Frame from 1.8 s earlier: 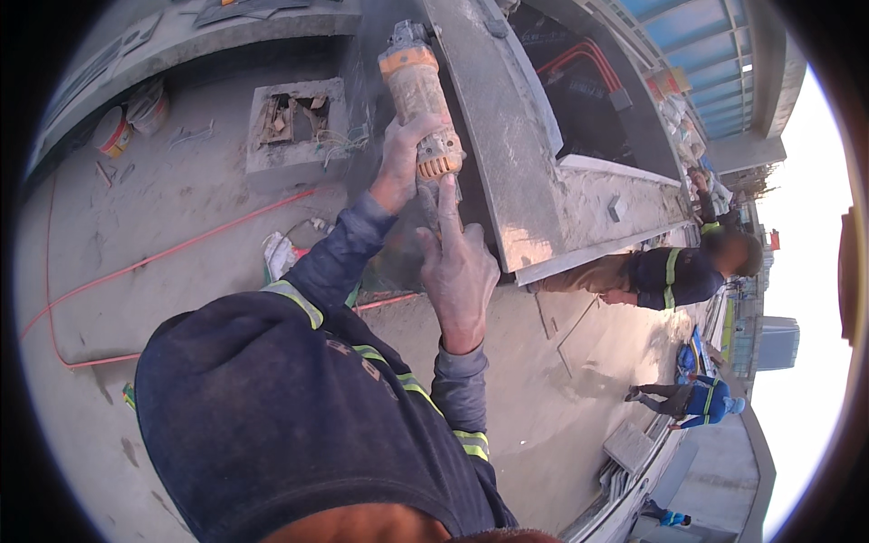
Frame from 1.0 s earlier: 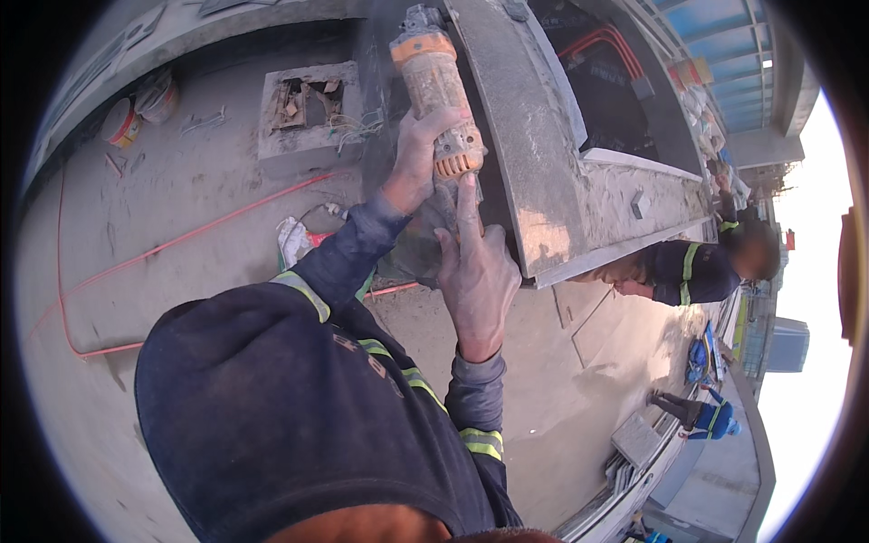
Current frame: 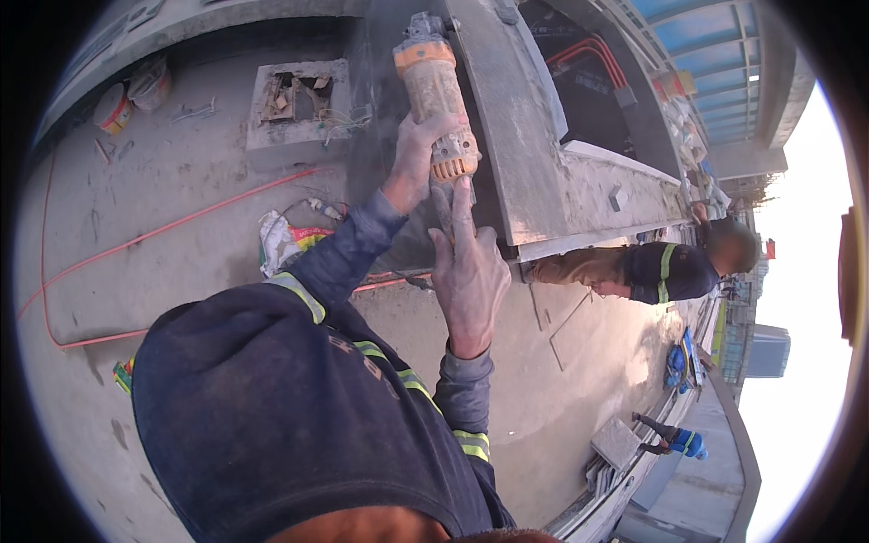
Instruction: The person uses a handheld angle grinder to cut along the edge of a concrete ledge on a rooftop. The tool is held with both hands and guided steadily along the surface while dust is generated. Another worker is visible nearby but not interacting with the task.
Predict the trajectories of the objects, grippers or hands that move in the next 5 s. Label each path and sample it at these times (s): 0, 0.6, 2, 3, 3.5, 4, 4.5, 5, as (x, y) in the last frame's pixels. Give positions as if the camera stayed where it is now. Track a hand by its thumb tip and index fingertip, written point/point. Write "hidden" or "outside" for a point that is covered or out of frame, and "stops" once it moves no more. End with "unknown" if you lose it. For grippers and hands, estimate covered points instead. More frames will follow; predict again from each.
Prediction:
orange angle grinder: (436, 98) (433, 91) (435, 104) (439, 117) (438, 113) (440, 115) (442, 118) (433, 84)
left hand: (455, 118)/(459, 116) (450, 108)/(455, 109) (457, 124)/(459, 122) (459, 138)/(461, 135) (452, 139)/(459, 139) (460, 139)/(463, 136) (461, 144)/(465, 141) (448, 105)/(452, 105)
right hand: (437, 236)/(469, 181) (437, 226)/(468, 171) (438, 244)/(470, 189) (438, 259)/(471, 206) (439, 260)/(472, 203) (442, 259)/(474, 207) (445, 263)/(475, 210) (435, 218)/(466, 165)

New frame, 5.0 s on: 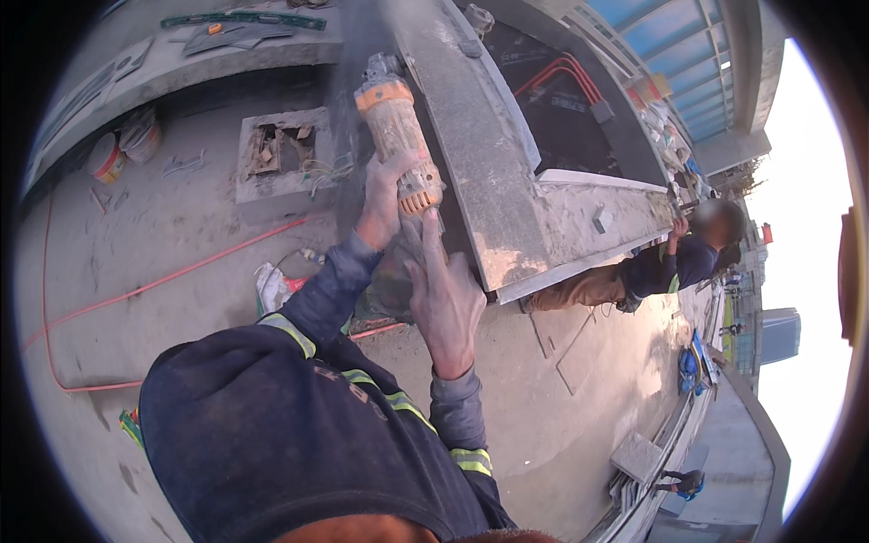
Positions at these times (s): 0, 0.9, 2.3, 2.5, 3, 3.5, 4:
orange angle grinder: (398, 133) (408, 168) (406, 162) (411, 179) (413, 182) (412, 173) (414, 189)
left hand: (415, 153)/(421, 151) (432, 191)/(434, 184) (430, 185)/(429, 175) (436, 205)/(435, 193) (431, 198)/(431, 189) (428, 193)/(432, 186) (429, 211)/(438, 208)
right hand: (414, 268)/(437, 213) (432, 309)/(452, 255) (427, 303)/(448, 248) (434, 321)/(455, 270) (433, 317)/(454, 268) (433, 310)/(452, 259) (431, 327)/(452, 277)

